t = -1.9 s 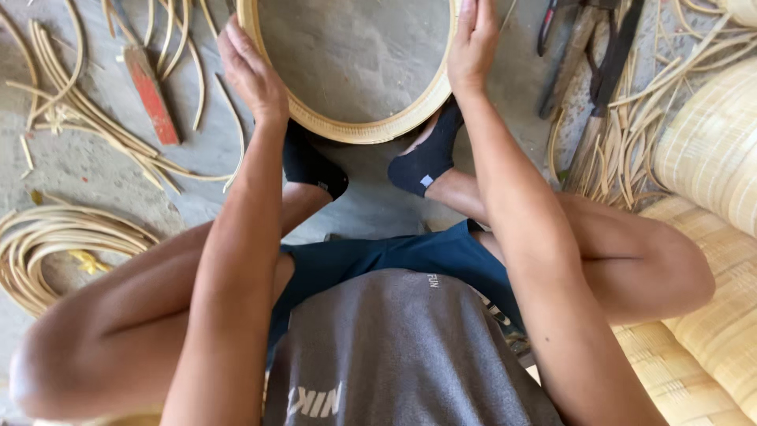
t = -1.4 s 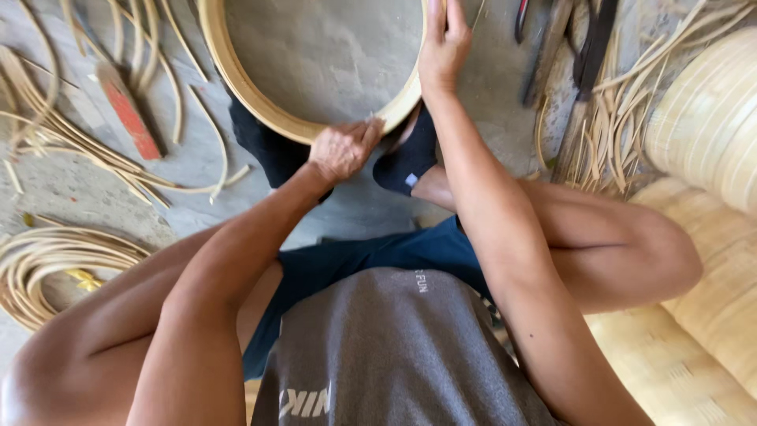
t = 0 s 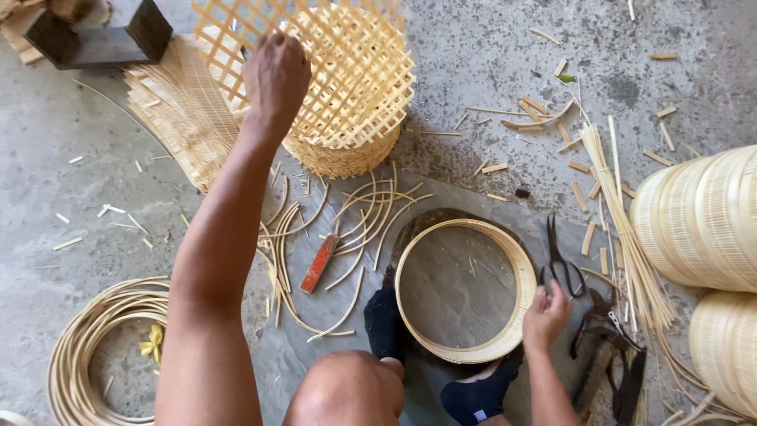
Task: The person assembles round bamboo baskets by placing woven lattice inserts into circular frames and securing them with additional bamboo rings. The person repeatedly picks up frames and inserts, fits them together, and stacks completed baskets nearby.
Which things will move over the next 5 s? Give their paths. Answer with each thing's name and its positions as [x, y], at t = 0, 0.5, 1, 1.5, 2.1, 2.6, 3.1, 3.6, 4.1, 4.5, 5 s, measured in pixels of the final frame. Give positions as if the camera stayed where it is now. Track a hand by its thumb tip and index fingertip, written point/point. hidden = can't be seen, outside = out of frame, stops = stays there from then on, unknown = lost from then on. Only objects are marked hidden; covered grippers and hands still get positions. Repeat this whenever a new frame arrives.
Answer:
round woven lattice insert: [302, 30] [438, 173] [461, 248] [452, 243] [449, 244] [448, 245] [441, 270] [431, 276] [429, 281] [431, 279] [460, 279]
left hand: [300, 51]/[296, 61] [424, 210]/[417, 209] [435, 244]/[436, 239] [392, 233]/[392, 229] [391, 231]/[391, 228] [386, 236]/[385, 233] [380, 191]/[395, 180] [445, 214]/[443, 214] [409, 172]/[405, 177] [436, 216]/[430, 214] unknown
right hand: [540, 281]/[548, 276] [447, 213]/[459, 198] [456, 266]/[473, 254] [442, 256]/[461, 251] [436, 254]/[454, 250] [454, 246]/[448, 248] [424, 289]/[428, 282] [422, 301]/[422, 295] [430, 296]/[430, 300] [428, 299]/[429, 299] [455, 289]/[459, 295]

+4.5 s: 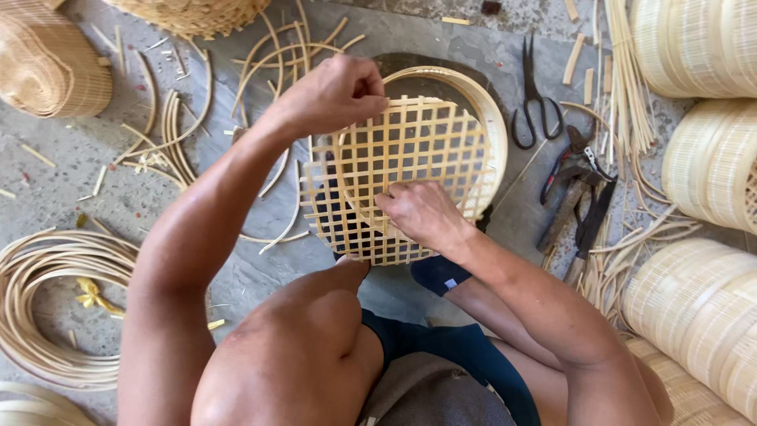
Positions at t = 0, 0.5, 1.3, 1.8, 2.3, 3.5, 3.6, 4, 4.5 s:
round bamboo basket frame: [420, 154] [420, 154] [420, 154] [420, 154] [421, 142] [403, 146] [390, 147] [420, 152] [432, 172]
round woven lattice insert: [393, 181] [427, 171] [402, 147] [403, 142] [410, 143] [395, 146] [386, 145] [413, 148] [427, 166]
right hand: [393, 205]/[394, 205] [424, 183]/[429, 188] [402, 148]/[403, 153] [399, 143]/[402, 147] [485, 158]/[493, 143] [472, 182]/[461, 179] [466, 182]/[453, 183] [459, 209]/[454, 208] [467, 209]/[457, 203]

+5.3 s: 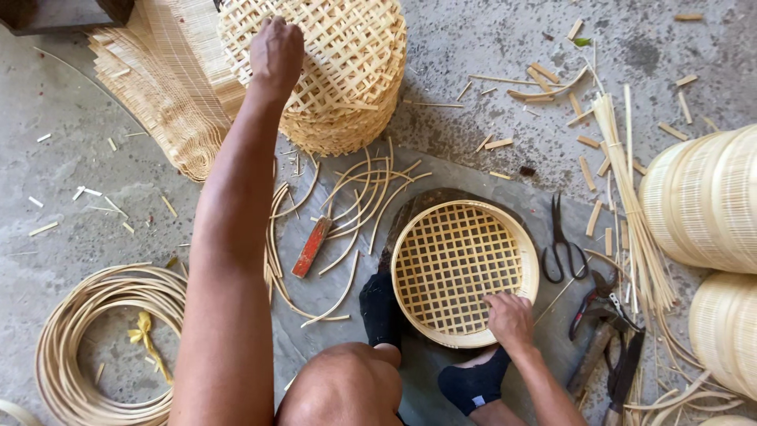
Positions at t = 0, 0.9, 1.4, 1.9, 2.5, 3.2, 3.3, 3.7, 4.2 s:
round bamboo basket frame: [464, 273] [464, 253] [464, 253] [464, 253] [464, 253] [464, 253] [464, 253] [464, 253] [451, 235]
second round woven lattice insert: [310, 38] [308, 174] [407, 203] [455, 243] [448, 247] [451, 237] [448, 236] [438, 235] [438, 235]
left hand: [290, 50]/[289, 55] [297, 180]/[298, 179] [420, 229]/[421, 225] [364, 198]/[365, 194] [375, 207]/[375, 205] [371, 208]/[373, 208] [373, 209]/[375, 209] [377, 207]/[377, 210] [380, 212]/[381, 214]
right hand: [492, 306]/[486, 299] [491, 274]/[494, 264] [430, 234]/[443, 227] [466, 255]/[474, 237] [455, 259]/[465, 247] [460, 257]/[460, 245] [456, 260]/[457, 251] [468, 263]/[473, 248] [505, 261]/[504, 260]

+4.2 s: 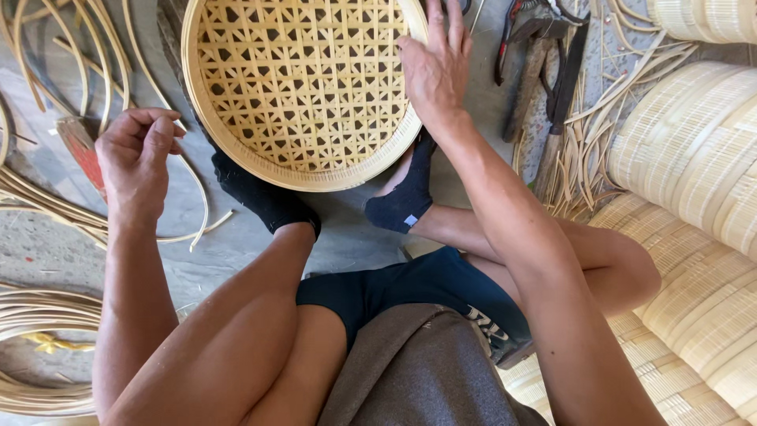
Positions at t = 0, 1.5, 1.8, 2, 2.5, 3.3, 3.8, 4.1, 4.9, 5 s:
round bamboo basket frame: [305, 66] [288, 58] [302, 78] [301, 78] [306, 83] [324, 76] [327, 37] [337, 37] [330, 10] [340, 14]
second round woven lattice insert: [302, 64] [302, 64] [301, 73] [299, 73] [307, 79] [324, 68] [323, 36] stops
left hand: [165, 118]/[173, 117] [151, 95]/[153, 88] [320, 192]/[308, 180] [323, 198]/[305, 186] [310, 174]/[305, 170] [325, 174]/[325, 156] [139, 326]/[98, 347] [129, 344]/[126, 344] [157, 360]/[160, 356] [159, 357]/[161, 356]
right hand: [403, 52]/[401, 51] [427, 67]/[421, 51] [345, 170]/[331, 157] [372, 137]/[356, 129] [386, 134]/[382, 140] [391, 137]/[373, 126] [371, 118]/[363, 118] [372, 119]/[365, 115] [354, 119]/[368, 99] [357, 119]/[365, 101]

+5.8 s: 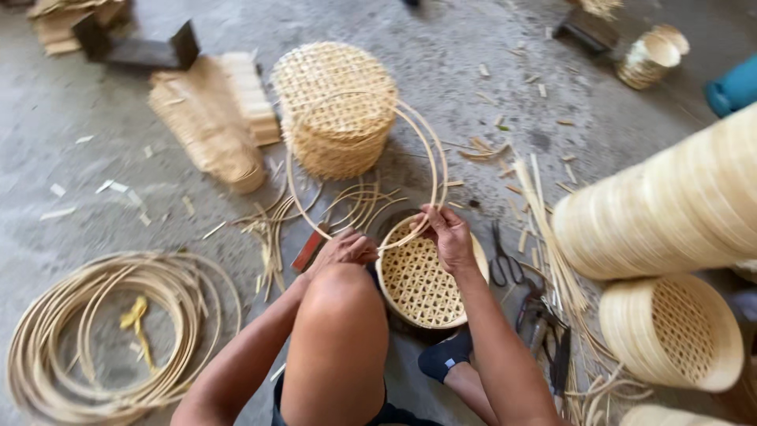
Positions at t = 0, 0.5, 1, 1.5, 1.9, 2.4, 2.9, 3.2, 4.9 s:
round bamboo basket frame: [431, 271] [431, 271] [431, 271] [431, 271] [431, 271] [431, 271] [431, 271] [431, 271] [423, 228]
thin coiled bamboo strip: [367, 169] [472, 156] [575, 288] [506, 296] [528, 302] [518, 331] [486, 288] [470, 314] [436, 222]
red-and-black pruning shears: [535, 308] [535, 308] [535, 308] [531, 299] [535, 291] [491, 258] [519, 295] stops
left hand: [371, 259]/[370, 243] [327, 126]/[308, 130] [597, 244]/[630, 233] [550, 211]/[541, 214] [540, 232]/[534, 237] [546, 245]/[539, 246] [547, 256]/[545, 253] [477, 113]/[484, 114] [406, 172]/[407, 169]
right hand: [433, 211]/[424, 208] [583, 274]/[573, 259] [630, 296]/[614, 282] [532, 302]/[555, 310] [555, 296]/[566, 293] [542, 267]/[536, 269] [508, 273]/[515, 266] [644, 331]/[637, 321] [462, 190]/[477, 180]

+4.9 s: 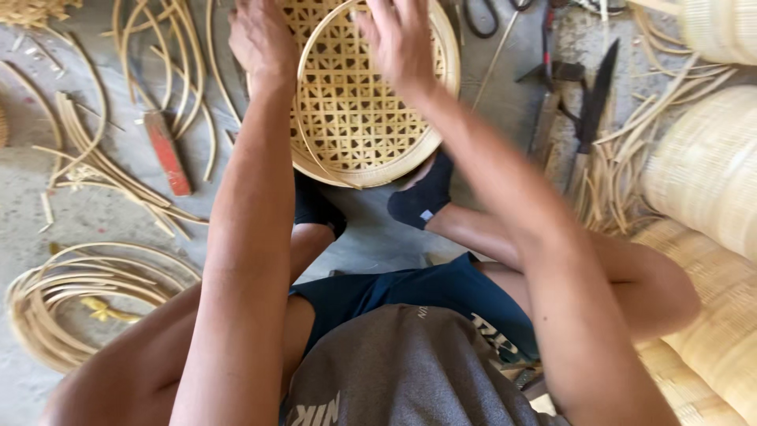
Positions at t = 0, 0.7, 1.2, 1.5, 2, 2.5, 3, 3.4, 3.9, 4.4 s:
round bamboo basket frame: [355, 83] [366, 71] [367, 69] [367, 67] [430, 97] [430, 97] [430, 97] [430, 97] [395, 124] [450, 110]
thin coiled bamboo strip: [361, 89] [365, 70] [368, 70] [368, 67] [374, 60] [384, 93] [397, 87] [403, 87] hidden hidden
red-and-black pruning shears: [558, 14] [558, 14] [558, 14] [558, 14] [558, 14] [521, 18] [371, 59] [375, 44] [572, 46] hidden
left hand: [262, 11]/[258, 2] outside outside outside outside outside/[312, 4] outside outside [315, 59]/[316, 57] [374, 28]/[369, 9]
right hand: [356, 21]/outside [313, 63]/[311, 74] [287, 58]/[279, 67] [281, 74]/[273, 80] [313, 85]/[305, 84] [553, 59]/[574, 34] [379, 80]/[378, 77] [366, 51]/[378, 81] [403, 41]/[400, 8] outside

